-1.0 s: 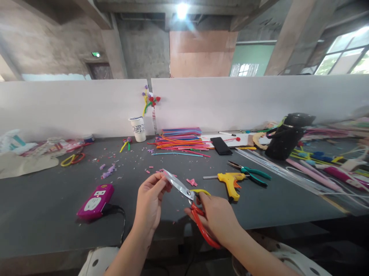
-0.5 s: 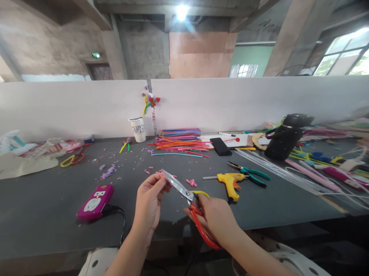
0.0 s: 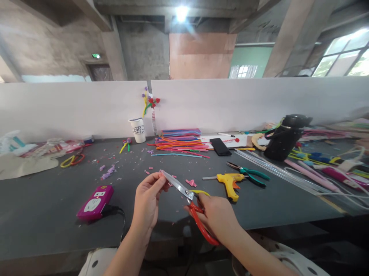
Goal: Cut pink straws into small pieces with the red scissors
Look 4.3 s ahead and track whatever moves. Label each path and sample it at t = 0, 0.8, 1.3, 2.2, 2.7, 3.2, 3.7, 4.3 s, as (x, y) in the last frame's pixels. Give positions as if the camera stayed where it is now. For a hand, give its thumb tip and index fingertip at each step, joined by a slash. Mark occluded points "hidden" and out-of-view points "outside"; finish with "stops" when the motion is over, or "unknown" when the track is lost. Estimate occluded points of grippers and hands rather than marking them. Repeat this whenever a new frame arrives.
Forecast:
red and yellow handled scissors: (190, 196) (201, 182) (201, 182) (193, 196) (188, 197) (189, 197) (189, 197) (202, 184)
short pink straw piece: (164, 176) (193, 198) (190, 196) (171, 179) (163, 175) (163, 175) (164, 176) (181, 182)
left hand: (165, 177)/(167, 179) (193, 198)/(196, 200) (191, 196)/(190, 199) (170, 180)/(171, 181) (164, 181)/(166, 183) (164, 179)/(166, 182) (164, 179)/(166, 181) (180, 185)/(183, 190)
right hand: (188, 206)/(200, 208) (191, 191)/(193, 193) (191, 189)/(193, 191) (189, 206)/(197, 201) (188, 208)/(195, 206) (187, 207)/(195, 208) (187, 206)/(196, 208) (193, 190)/(192, 195)

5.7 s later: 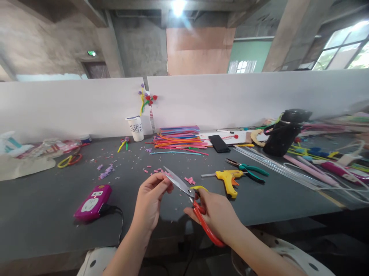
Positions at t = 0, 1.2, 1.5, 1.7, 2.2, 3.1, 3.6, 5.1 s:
red and yellow handled scissors: (193, 195) (192, 196) (196, 193) (198, 182) (205, 169) (201, 174) (192, 177) (189, 179)
short pink straw piece: (168, 176) (166, 175) (171, 178) (173, 182) (186, 183) hidden hidden hidden
short pink straw piece: hidden hidden hidden hidden hidden hidden (164, 174) (186, 195)
left hand: (169, 180)/(169, 182) (167, 179)/(168, 180) (169, 180)/(170, 181) (174, 183)/(174, 185) (184, 185)/(187, 188) (194, 234)/(201, 213) (167, 181)/(171, 183) (188, 197)/(187, 197)
right hand: (187, 208)/(197, 202) (188, 206)/(199, 206) (190, 200)/(199, 202) (196, 188)/(203, 191) (203, 172)/(209, 175) (201, 178)/(209, 182) (194, 181)/(198, 178) (186, 190)/(190, 191)

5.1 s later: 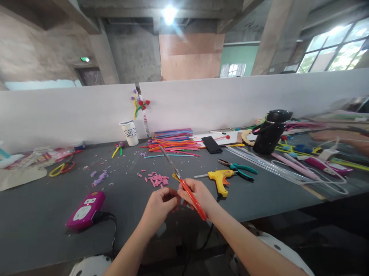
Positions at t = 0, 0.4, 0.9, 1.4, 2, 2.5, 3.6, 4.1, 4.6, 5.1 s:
red and yellow handled scissors: (180, 181) (186, 196) (186, 200) (185, 200) (186, 201) (186, 200) (187, 187) (185, 199) stops
short pink straw piece: (178, 197) (160, 178) (158, 178) (158, 178) (158, 179) (160, 180) (165, 182) (159, 178) stops
left hand: (179, 199)/(179, 199) (162, 181)/(162, 184) (161, 182)/(162, 185) (160, 182)/(163, 184) (161, 182)/(163, 182) (160, 182)/(162, 185) (167, 185)/(167, 186) (160, 182)/(162, 182) stops
right hand: (178, 192)/(182, 193) (184, 210)/(191, 201) (183, 215)/(192, 207) (183, 214)/(191, 209) (185, 211)/(191, 210) (185, 209)/(193, 210) (180, 201)/(187, 195) (182, 215)/(190, 205) (182, 212)/(190, 205) (181, 212)/(190, 208)

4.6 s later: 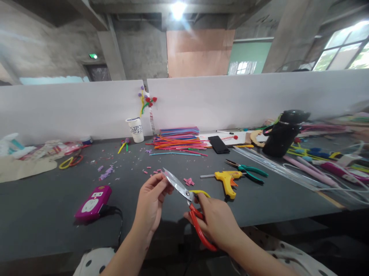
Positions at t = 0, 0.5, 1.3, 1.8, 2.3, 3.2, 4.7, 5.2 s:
red and yellow handled scissors: (191, 198) (191, 199) (194, 193) (194, 179) (194, 188) (190, 198) (199, 177) (199, 178)
short pink straw piece: (165, 175) (165, 176) (173, 179) (188, 195) (172, 181) (164, 173) (186, 189) (191, 196)
left hand: (167, 180)/(169, 178) (167, 179)/(169, 178) (173, 182)/(174, 184) (189, 196)/(191, 198) (175, 183)/(173, 184) (165, 178)/(167, 178) (185, 190)/(186, 193) (190, 196)/(191, 199)
right hand: (189, 211)/(196, 204) (187, 211)/(196, 207) (189, 201)/(196, 206) (188, 190)/(191, 193) (189, 201)/(195, 196) (188, 210)/(194, 206) (191, 188)/(191, 189) (191, 187)/(192, 191)

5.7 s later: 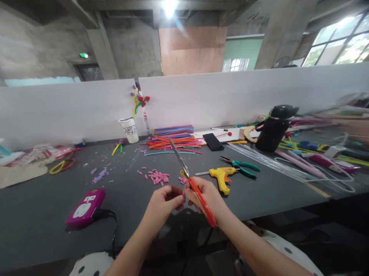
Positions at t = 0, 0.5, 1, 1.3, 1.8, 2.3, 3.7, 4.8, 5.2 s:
red and yellow handled scissors: (189, 179) (185, 194) (182, 197) (182, 197) (182, 196) (181, 195) (188, 191) (182, 197) (182, 197)
short pink straw piece: (184, 195) (160, 177) (154, 176) (153, 175) (154, 175) (153, 174) (165, 177) (157, 175) (156, 174)
left hand: (185, 196)/(185, 196) (162, 180)/(163, 179) (157, 179)/(157, 178) (155, 178)/(156, 177) (155, 178)/(156, 177) (155, 177)/(157, 177) (166, 181)/(166, 181) (158, 178)/(158, 176) (158, 178)/(158, 175)
right hand: (184, 191)/(187, 192) (182, 210)/(189, 199) (178, 212)/(187, 202) (179, 211)/(187, 204) (178, 208)/(187, 205) (180, 206)/(189, 205) (183, 203)/(190, 198) (182, 207)/(187, 205) (181, 205)/(188, 204)

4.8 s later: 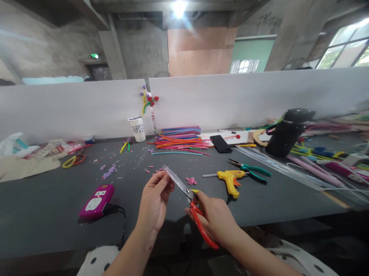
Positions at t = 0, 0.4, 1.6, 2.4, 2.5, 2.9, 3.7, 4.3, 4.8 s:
red and yellow handled scissors: (191, 197) (191, 197) (209, 171) (197, 178) (197, 177) (195, 178) (191, 195) stops
short pink straw piece: hidden hidden (167, 176) (191, 187) (190, 189) (188, 191) (166, 175) (164, 173) (164, 173)
left hand: (169, 177)/(168, 175) (169, 177)/(168, 174) (169, 178)/(172, 178) (188, 188)/(186, 188) (190, 190)/(187, 188) (189, 190)/(188, 191) (168, 179)/(169, 178) (166, 179)/(166, 176) (165, 178)/(166, 176)
right hand: (190, 207)/(196, 206) (190, 206)/(196, 205) (202, 176)/(212, 184) (192, 186)/(194, 190) (190, 187)/(191, 189) (188, 187)/(190, 189) (190, 208)/(196, 199) (188, 208)/(196, 202) (187, 208)/(196, 204)

